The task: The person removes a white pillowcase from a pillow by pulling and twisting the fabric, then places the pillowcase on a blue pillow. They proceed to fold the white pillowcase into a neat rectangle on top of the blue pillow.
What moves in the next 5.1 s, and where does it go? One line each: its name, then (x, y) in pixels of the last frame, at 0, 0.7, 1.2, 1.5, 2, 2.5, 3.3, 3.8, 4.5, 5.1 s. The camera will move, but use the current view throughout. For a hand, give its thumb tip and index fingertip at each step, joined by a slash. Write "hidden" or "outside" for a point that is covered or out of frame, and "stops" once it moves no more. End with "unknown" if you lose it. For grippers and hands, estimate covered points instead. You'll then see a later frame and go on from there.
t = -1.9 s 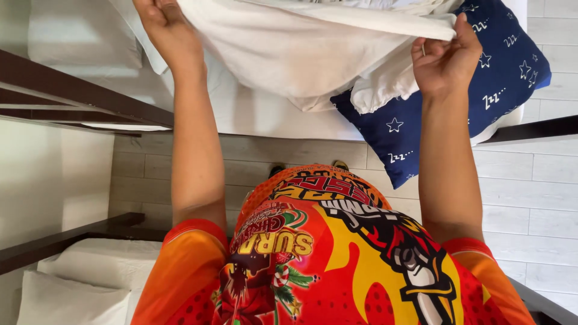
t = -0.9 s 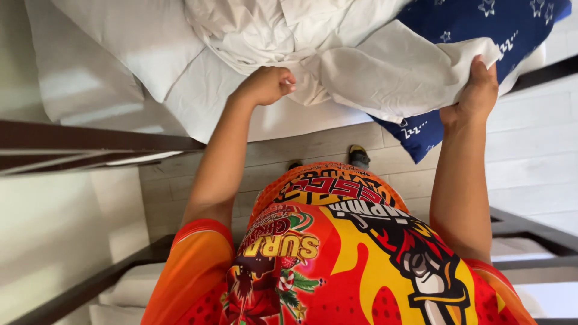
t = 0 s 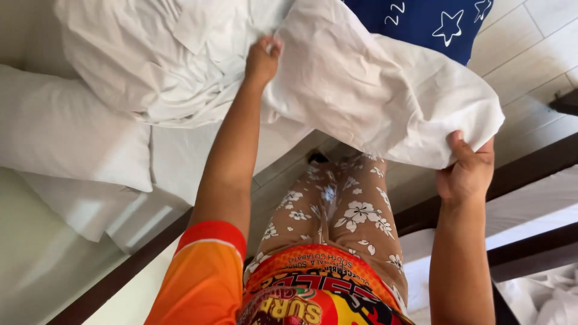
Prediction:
white pillowcase: (375, 90) outside outside outside outside outside outside outside outside outside
navy blue pillow with stars and Zzz print: (420, 23) (420, 23) (420, 23) (420, 23) (420, 23) (420, 23) (420, 23) (420, 23) outside outside
left hand: (277, 51)/(274, 48) outside outside (290, 36)/(295, 42) outside outside outside outside outside outside
right hand: (454, 141)/(470, 116) outside outside outside outside outside outside outside outside outside/(482, 3)

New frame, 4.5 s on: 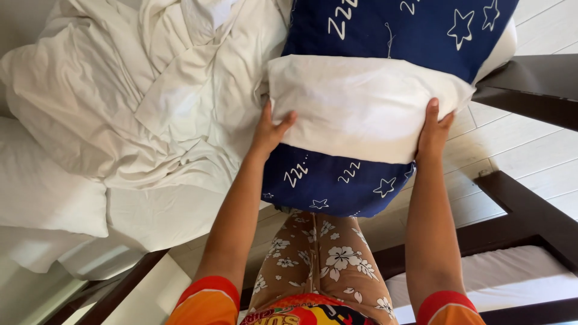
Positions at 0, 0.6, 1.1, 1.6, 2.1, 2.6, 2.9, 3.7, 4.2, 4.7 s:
white pillowcase: (363, 107) (337, 91) (318, 85) (313, 62) (359, 117) (351, 100) (352, 92) (357, 89) (370, 93) (390, 84)
navy blue pillow with stars and Zzz print: (370, 90) (370, 84) (356, 87) stops
left hand: (299, 111)/(271, 97) (281, 48)/(254, 33) (261, 44)/(255, 21) (205, 56)/(192, 24) (263, 161)/(266, 152) (294, 125)/(277, 98) (281, 121)/(265, 98) (256, 142)/(226, 137) (296, 147)/(258, 113) (346, 110)/(335, 81)
right hand: (430, 96)/(454, 106) (393, 155)/(414, 155) (360, 140)/(383, 131) (425, 132)/(424, 125) (403, 137)/(404, 116) (378, 64)/(395, 35) (418, 46)/(447, 8) (325, 117)/(333, 80) (309, 148)/(296, 126) (354, 172)/(356, 170)

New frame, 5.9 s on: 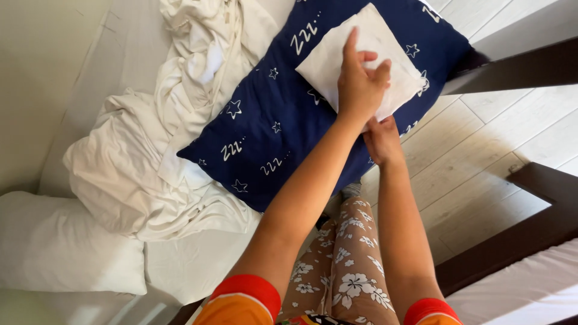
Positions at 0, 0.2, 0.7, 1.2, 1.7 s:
white pillowcase: (363, 65) (379, 68) (378, 73) (384, 60) (373, 71)
left hand: (389, 67)/(355, 31) (349, 48)/(350, 29) (349, 56)/(333, 55) (290, 70)/(273, 60) (252, 150)/(233, 137)
right hand: (370, 116)/(371, 117) (387, 105)/(374, 103) (393, 90)/(397, 93) (389, 91)/(434, 65) (328, 96)/(351, 58)

